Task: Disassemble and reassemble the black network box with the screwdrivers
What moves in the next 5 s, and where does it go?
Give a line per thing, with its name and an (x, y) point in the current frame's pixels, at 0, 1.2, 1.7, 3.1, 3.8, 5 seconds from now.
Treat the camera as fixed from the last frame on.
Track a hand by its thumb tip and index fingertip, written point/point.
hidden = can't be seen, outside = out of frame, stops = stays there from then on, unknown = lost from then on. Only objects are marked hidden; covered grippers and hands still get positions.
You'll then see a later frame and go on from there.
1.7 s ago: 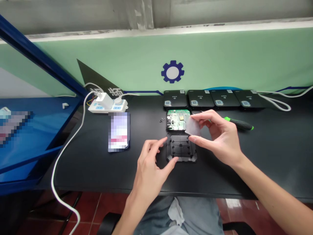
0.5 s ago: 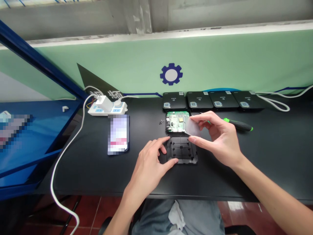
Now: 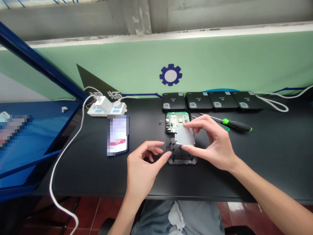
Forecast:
silver notched metal plate: (185, 134) (176, 150) (183, 137) (182, 133) (188, 127) (191, 121)
left hand: (168, 150)/(163, 146) (179, 162)/(170, 141) (185, 150)/(181, 125) (185, 146)/(182, 124) (181, 138)/(173, 114) (176, 143)/(176, 145)
right hand: (181, 146)/(184, 127) (178, 161)/(175, 140) (183, 146)/(185, 128) (183, 140)/(183, 125) (187, 132)/(191, 120) (190, 129)/(194, 116)

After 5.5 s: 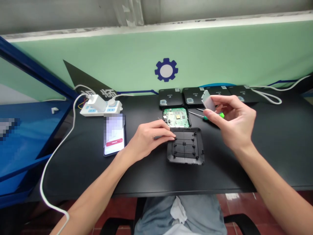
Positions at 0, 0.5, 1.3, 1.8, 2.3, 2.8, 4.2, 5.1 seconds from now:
silver notched metal plate: (208, 102) (207, 102) (205, 103) (204, 106) (213, 104) (211, 106) (190, 127) (179, 132)
left hand: (175, 138)/(176, 140) (174, 141)/(174, 143) (171, 140)/(173, 141) (172, 140)/(174, 143) (173, 141)/(174, 144) (172, 139)/(173, 142) (172, 128)/(166, 136) (182, 137)/(180, 138)
right hand: (202, 110)/(209, 100) (202, 111)/(209, 101) (199, 113)/(206, 102) (199, 115)/(205, 103) (213, 108)/(205, 102) (214, 107)/(199, 105) (197, 126)/(179, 131) (179, 137)/(178, 124)

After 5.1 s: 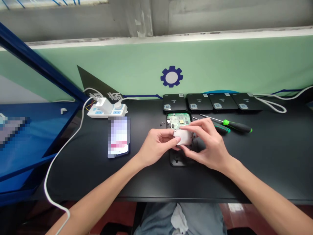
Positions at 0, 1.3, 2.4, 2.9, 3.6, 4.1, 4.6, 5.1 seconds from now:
silver notched metal plate: (183, 137) (180, 139) (199, 122) (204, 118) (215, 111) (202, 125) (185, 150) (183, 150)
left hand: (186, 142)/(184, 143) (182, 139)/(185, 142) (175, 145)/(177, 145) (179, 144)/(179, 148) (175, 145)/(176, 148) (174, 144)/(174, 146) stops
right hand: (183, 142)/(182, 129) (185, 138)/(182, 130) (196, 128)/(203, 115) (200, 124)/(207, 111) (221, 111)/(205, 109) (203, 134)/(196, 121) (186, 157)/(181, 145) (184, 159)/(180, 146)

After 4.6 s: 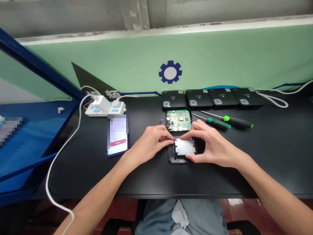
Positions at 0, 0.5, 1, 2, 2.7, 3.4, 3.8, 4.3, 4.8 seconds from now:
left hand: (174, 142)/(175, 143) (173, 140)/(175, 143) (174, 140)/(175, 144) (160, 125)/(160, 122) (161, 122)/(162, 123) (160, 122)/(161, 122) (160, 122)/(162, 123) (161, 122)/(162, 122) (158, 123)/(161, 124)

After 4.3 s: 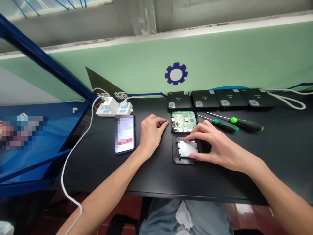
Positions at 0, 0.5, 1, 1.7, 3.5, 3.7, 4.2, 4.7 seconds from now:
large lime-green and black screwdriver: (241, 123) (241, 123) (241, 123) (241, 123) (248, 138) (239, 139) (238, 138) (242, 131)
small dark screw: hidden (165, 123) (166, 123) (177, 123) (172, 119) (175, 123) (178, 126) (179, 129)
left hand: (166, 122)/(167, 123) (164, 123)/(166, 124) (163, 123)/(166, 125) (180, 123)/(176, 125) (174, 119)/(174, 122) (176, 121)/(175, 124) (180, 125)/(179, 127) (182, 127)/(180, 129)
right hand: (188, 155)/(185, 143) (189, 156)/(184, 143) (189, 155)/(184, 143) (197, 130)/(192, 127) (246, 138)/(239, 129) (238, 141)/(231, 134) (237, 141)/(230, 134) (239, 130)/(234, 128)

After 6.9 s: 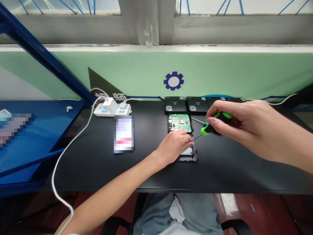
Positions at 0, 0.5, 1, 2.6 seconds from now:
left hand: (193, 143)/(190, 144) (187, 147)/(185, 140) (184, 155)/(182, 143) (185, 154)/(181, 145)

